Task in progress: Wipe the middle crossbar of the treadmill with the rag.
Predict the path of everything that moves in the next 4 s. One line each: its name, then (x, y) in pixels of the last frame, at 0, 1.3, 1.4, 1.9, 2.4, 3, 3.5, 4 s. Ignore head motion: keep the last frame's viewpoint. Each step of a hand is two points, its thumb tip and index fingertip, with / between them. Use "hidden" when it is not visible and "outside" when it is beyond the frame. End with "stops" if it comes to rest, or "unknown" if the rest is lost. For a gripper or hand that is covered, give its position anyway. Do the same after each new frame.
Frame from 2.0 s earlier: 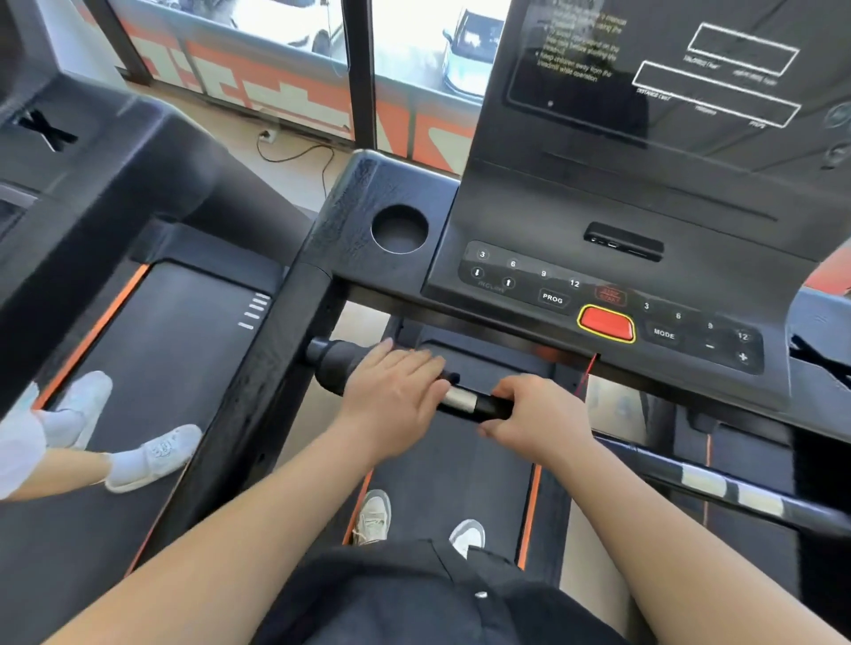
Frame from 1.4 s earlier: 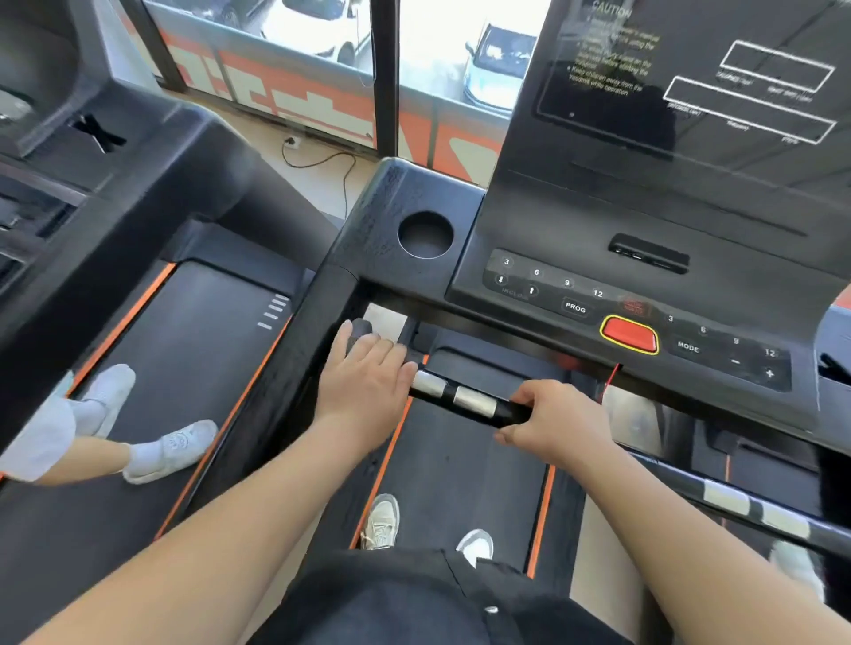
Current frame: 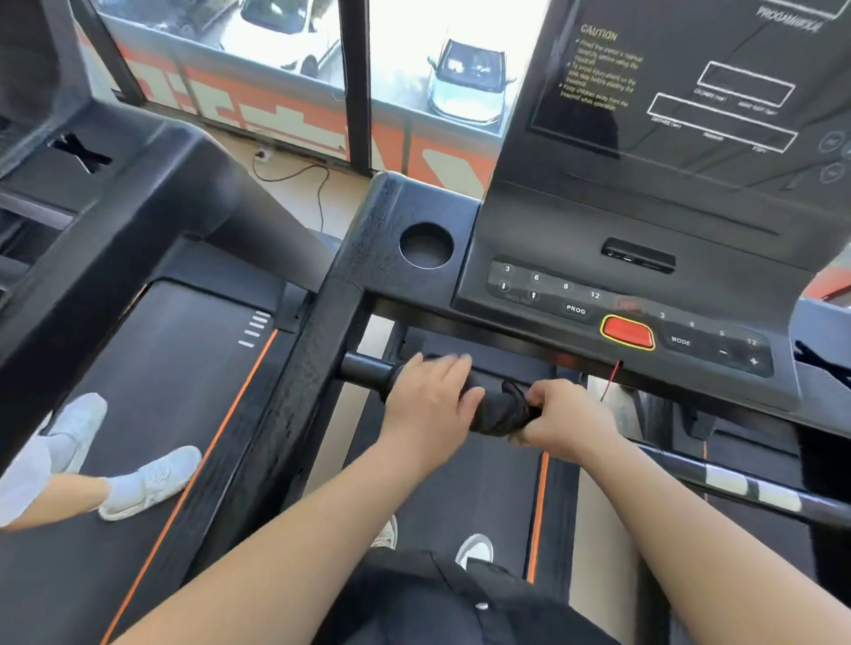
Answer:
dark gray and red rag: (476, 399) (448, 382) (444, 377) (518, 400) (574, 416) (579, 417) (548, 409) (563, 403)
left hand: (467, 386)/(460, 360) (410, 385)/(399, 370) (424, 384)/(408, 366) (535, 399)/(495, 405) (576, 428)/(542, 406) (583, 403)/(549, 421) (586, 398)/(555, 416) (566, 405)/(541, 419)
right hand: (514, 440)/(534, 422) (512, 437)/(522, 407) (513, 434)/(518, 405) (615, 458)/(628, 418) (621, 458)/(628, 437) stops

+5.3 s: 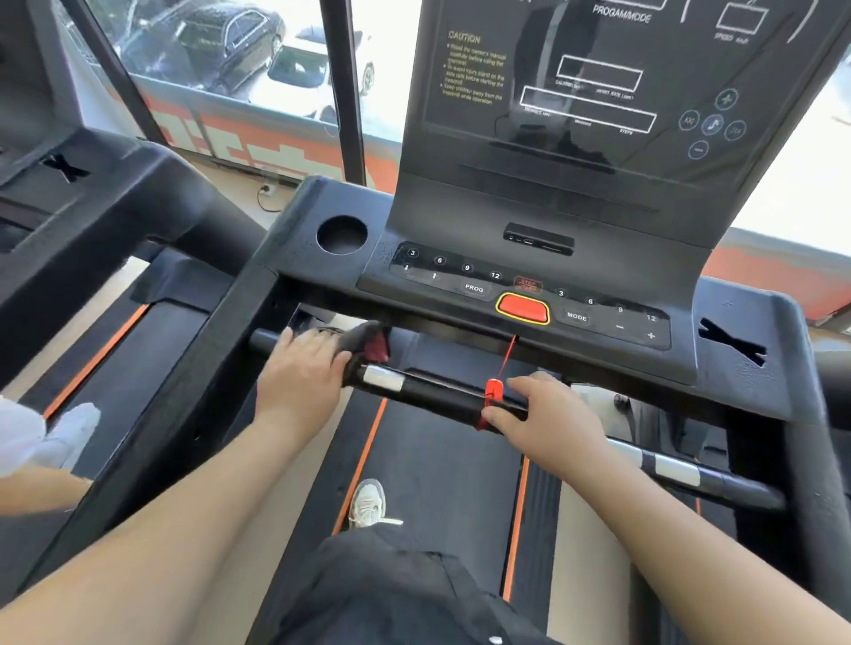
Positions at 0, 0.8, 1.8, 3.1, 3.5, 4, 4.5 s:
dark gray and red rag: (348, 346) (313, 357) (413, 383) (508, 363) (550, 418) (564, 404) (556, 403)
left hand: (335, 348)/(325, 348) (270, 339)/(270, 325) (466, 408)/(449, 390) (488, 334)/(505, 360) (591, 455)/(574, 405) (568, 465)/(551, 426) (568, 465)/(545, 435)
right hand: (485, 405)/(504, 396) (375, 379)/(388, 350) (520, 428)/(535, 413) (589, 451)/(605, 439) (615, 454)/(609, 448) (609, 460)/(613, 454) (611, 465)/(615, 455)

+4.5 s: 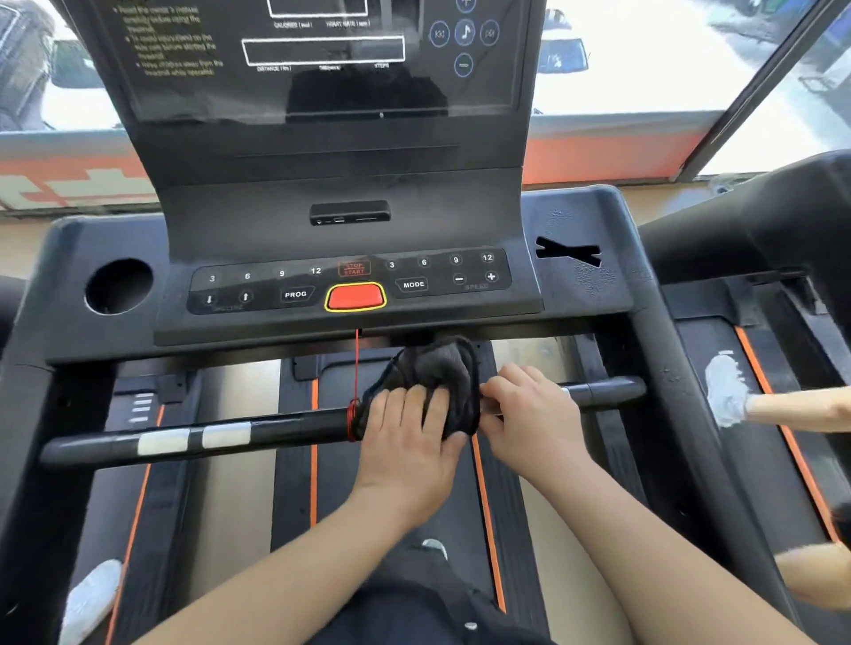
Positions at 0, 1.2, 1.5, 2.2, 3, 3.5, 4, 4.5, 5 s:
dark gray and red rag: (425, 379) (460, 381) (462, 392) (448, 386) (478, 397) (503, 404) (469, 396) (568, 385) (594, 432)
left hand: (450, 439)/(427, 413) (489, 402)/(451, 403) (479, 430)/(458, 411) (481, 411)/(446, 400) (504, 441)/(467, 404) (530, 382)/(482, 404) (507, 398)/(484, 406) (600, 391)/(578, 396) (597, 384)/(592, 373)
right hand: (491, 419)/(493, 409) (532, 427)/(545, 402) (528, 420)/(538, 394) (523, 420)/(537, 393) (522, 424)/(538, 397) (541, 412)/(543, 396) (533, 420)/(538, 392) (663, 388)/(697, 337) (662, 385)/(698, 389)

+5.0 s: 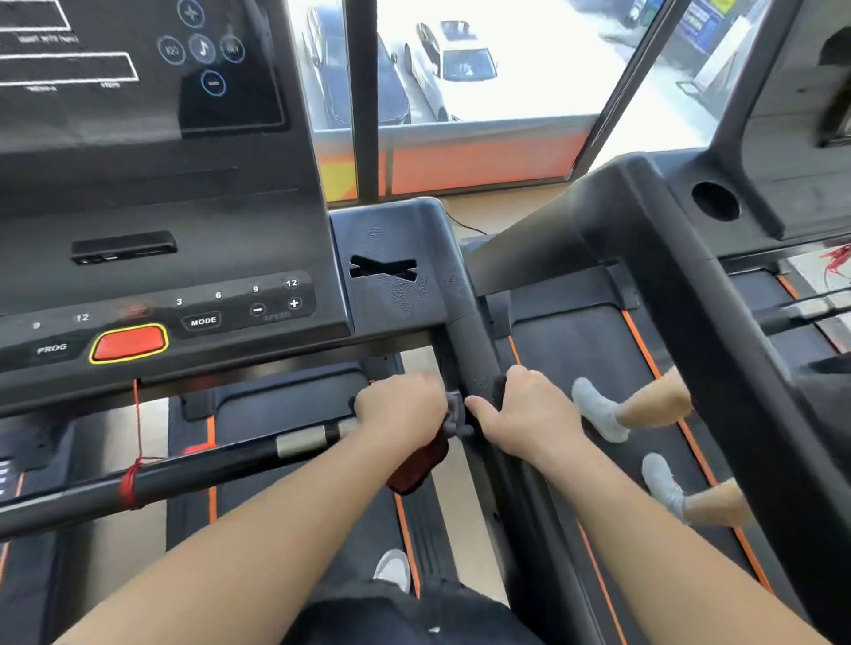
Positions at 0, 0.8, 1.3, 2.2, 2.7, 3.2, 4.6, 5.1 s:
dark gray and red rag: (423, 450) (451, 414) (450, 416) (409, 382) (345, 416) (299, 434) (454, 404) (397, 372)
left hand: (423, 399)/(423, 387) (449, 384)/(441, 394) (455, 402)/(441, 388) (439, 413)/(441, 380) (313, 450)/(322, 418) (267, 473)/(262, 437) (434, 393)/(432, 388) (389, 357)/(411, 376)
right hand: (471, 395)/(509, 393) (470, 394)/(505, 388) (470, 395)/(507, 385) (471, 392)/(510, 383) (467, 414)/(488, 374) (402, 418)/(403, 406) (475, 410)/(491, 362) (438, 344)/(456, 386)

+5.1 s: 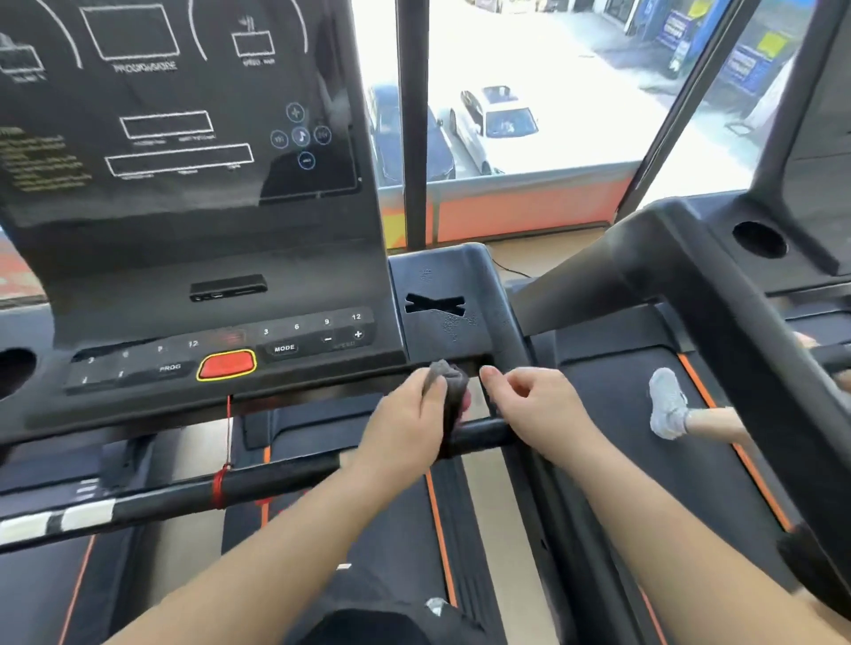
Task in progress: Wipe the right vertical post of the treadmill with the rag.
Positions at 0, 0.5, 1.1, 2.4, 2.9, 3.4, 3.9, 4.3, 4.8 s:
dark gray and red rag: (448, 391) (454, 350) (440, 280) (444, 305) (435, 285) (447, 305) (448, 280) (443, 285) (447, 305)
left hand: (442, 377)/(461, 395) (449, 387)/(454, 360) (477, 279)/(460, 247) (467, 312)/(455, 270) (464, 285)/(449, 250) (477, 343)/(465, 297) (448, 241)/(447, 243) (465, 253)/(452, 232) (469, 346)/(449, 305)
right hand: (485, 369)/(502, 408) (433, 299)/(428, 309) (504, 282)/(509, 256) (497, 321)/(512, 302) (490, 323)/(511, 303) (496, 322)/(510, 301) (488, 324)/(511, 304) (491, 323)/(511, 304) (495, 323)/(512, 305)

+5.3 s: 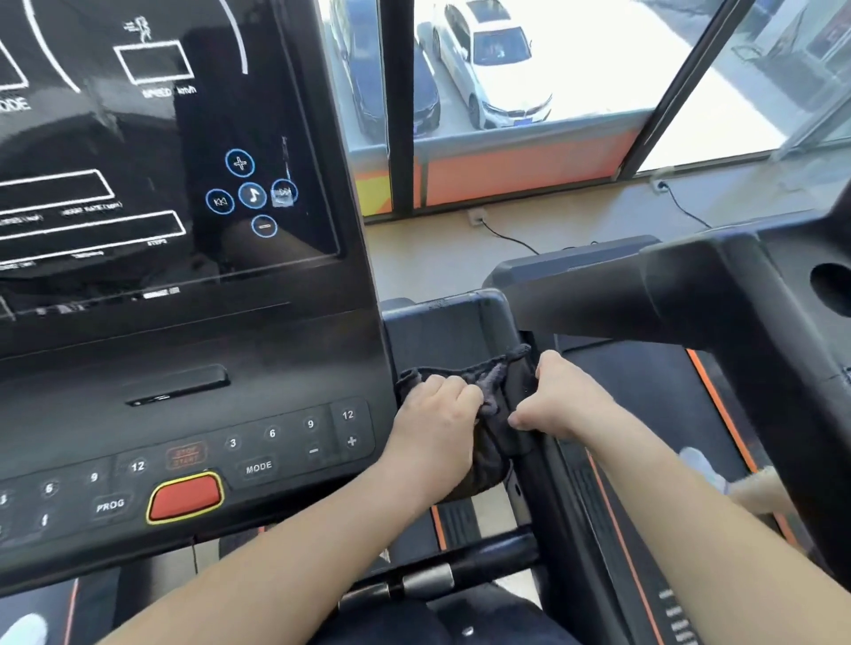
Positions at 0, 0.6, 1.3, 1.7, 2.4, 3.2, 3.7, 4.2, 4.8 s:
dark gray and red rag: (472, 415) (432, 301) (464, 365) (485, 353) (531, 404) (605, 578) (565, 599) (540, 479) (546, 518)
left hand: (466, 426)/(469, 418) (438, 326)/(449, 316) (485, 406)/(491, 358) (511, 404)/(532, 364) (574, 474)/(581, 461) outside (546, 579)/(588, 596) (480, 512)/(505, 515) (490, 545)/(511, 528)
right hand: (524, 418)/(541, 387) (524, 417)/(542, 386) (518, 417)/(539, 386) (511, 417)/(535, 400) (646, 525)/(615, 512) outside/(674, 606) (598, 588)/(590, 535) (534, 440)/(559, 426) (545, 490)/(581, 447)

